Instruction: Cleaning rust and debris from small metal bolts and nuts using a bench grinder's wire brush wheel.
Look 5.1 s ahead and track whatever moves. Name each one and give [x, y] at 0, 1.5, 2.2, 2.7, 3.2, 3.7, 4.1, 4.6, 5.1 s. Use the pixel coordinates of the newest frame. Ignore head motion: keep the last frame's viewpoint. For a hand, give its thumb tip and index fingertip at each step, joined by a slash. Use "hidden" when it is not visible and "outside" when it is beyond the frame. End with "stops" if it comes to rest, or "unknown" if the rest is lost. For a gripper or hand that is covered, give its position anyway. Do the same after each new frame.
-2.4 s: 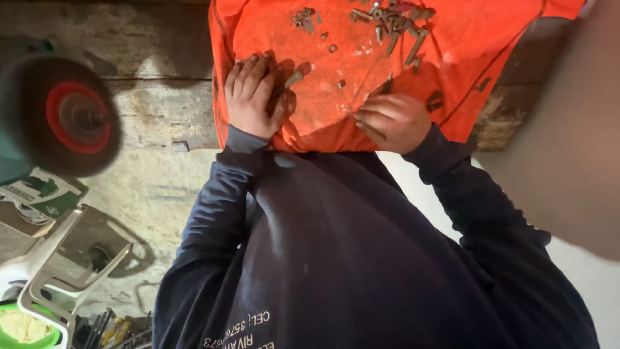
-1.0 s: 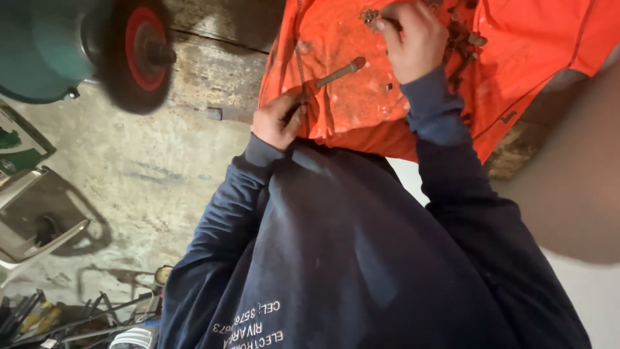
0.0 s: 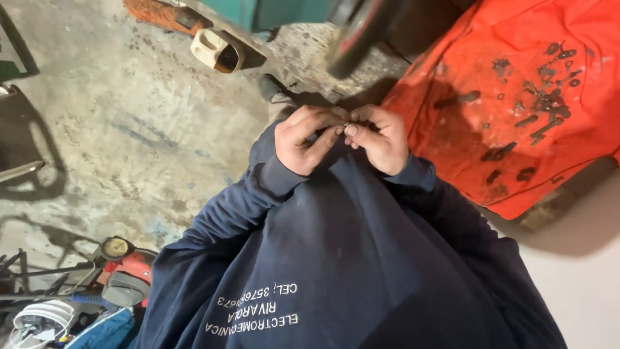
small metal bolt: [346, 124] [350, 101] [352, 104] [352, 105] [354, 113] stops
left hand: [339, 129]/[340, 120] [347, 110]/[354, 100] [345, 109]/[351, 96] [344, 110]/[350, 99] [347, 118]/[355, 112] [346, 113]/[351, 107] stops
right hand: [351, 128]/[351, 120] [355, 101]/[355, 102] [363, 101]/[354, 100] [364, 101]/[355, 107] [359, 113]/[353, 120] [350, 119]/[357, 113] [360, 112]/[360, 113] [367, 108]/[360, 110] [356, 117]/[354, 118]

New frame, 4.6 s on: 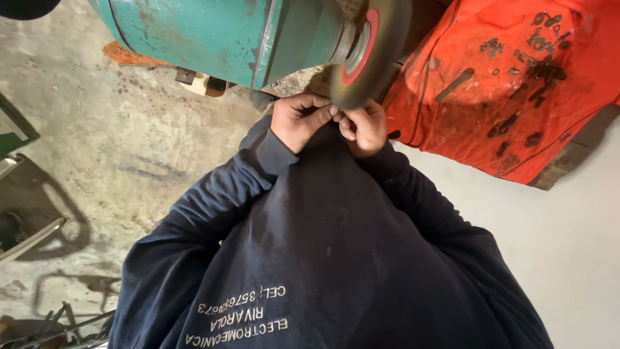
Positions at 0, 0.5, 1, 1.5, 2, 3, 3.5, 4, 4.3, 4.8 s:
small metal bolt: [338, 110] [337, 110] [332, 117] [315, 112] stops
left hand: [332, 110]/[335, 110] [331, 113]/[333, 106] [325, 121]/[327, 109] [309, 115]/[310, 103] [311, 112]/[313, 106] [311, 110]/[309, 106] [312, 112]/[310, 109] [313, 108]/[311, 104] [313, 109]/[310, 105] [312, 112]/[307, 107]
right hand: [351, 103]/[345, 106] [341, 113]/[339, 115] [336, 123]/[336, 117] [320, 117]/[321, 110] [327, 104]/[323, 103] [328, 108]/[325, 106] [326, 111]/[325, 106] [329, 103]/[326, 106] [330, 102]/[325, 108] [329, 111]/[328, 112]

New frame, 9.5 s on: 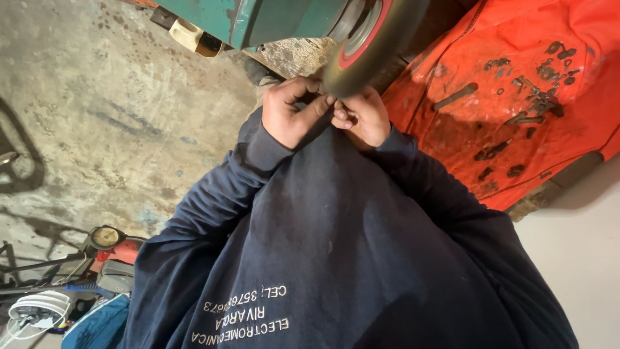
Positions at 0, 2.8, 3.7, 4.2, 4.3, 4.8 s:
small metal bolt: hidden hidden [469, 69] [367, 97] [364, 100] [349, 105]
left hand: [329, 98]/[323, 91] [319, 120]/[311, 138] [358, 144]/[359, 135] [360, 102]/[367, 100] [357, 106]/[362, 102] [345, 111]/[340, 104]
right hand: [346, 94]/[341, 96] [528, 0]/outside [467, 74]/[474, 70] [377, 97]/[380, 92] [374, 101]/[374, 93] [360, 110]/[350, 97]

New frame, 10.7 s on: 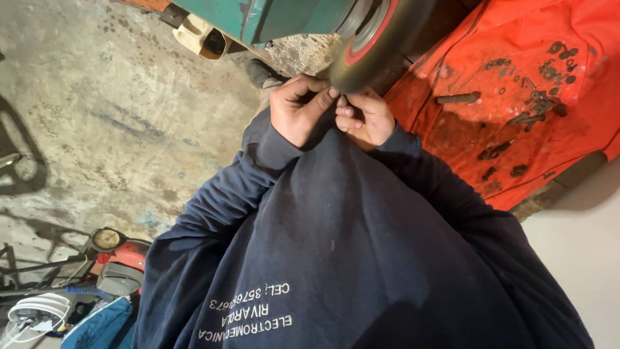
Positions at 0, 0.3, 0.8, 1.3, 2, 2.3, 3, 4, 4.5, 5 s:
left hand: [332, 92]/[329, 90] [332, 93]/[330, 91] [335, 94]/[337, 92] [334, 92]/[331, 90] [334, 92]/[329, 87] [328, 91]/[321, 95] [322, 103]/[321, 98] [331, 106]/[336, 99] [335, 95]/[337, 96] [335, 94]/[333, 93]
right hand: [352, 92]/[346, 94] [353, 93]/[350, 91] [356, 91]/[353, 91] [356, 91]/[343, 93] [347, 92]/[345, 99] [341, 95]/[341, 99] [336, 101]/[337, 104] [341, 99]/[351, 94] [345, 89]/[351, 89] [351, 90]/[343, 97]

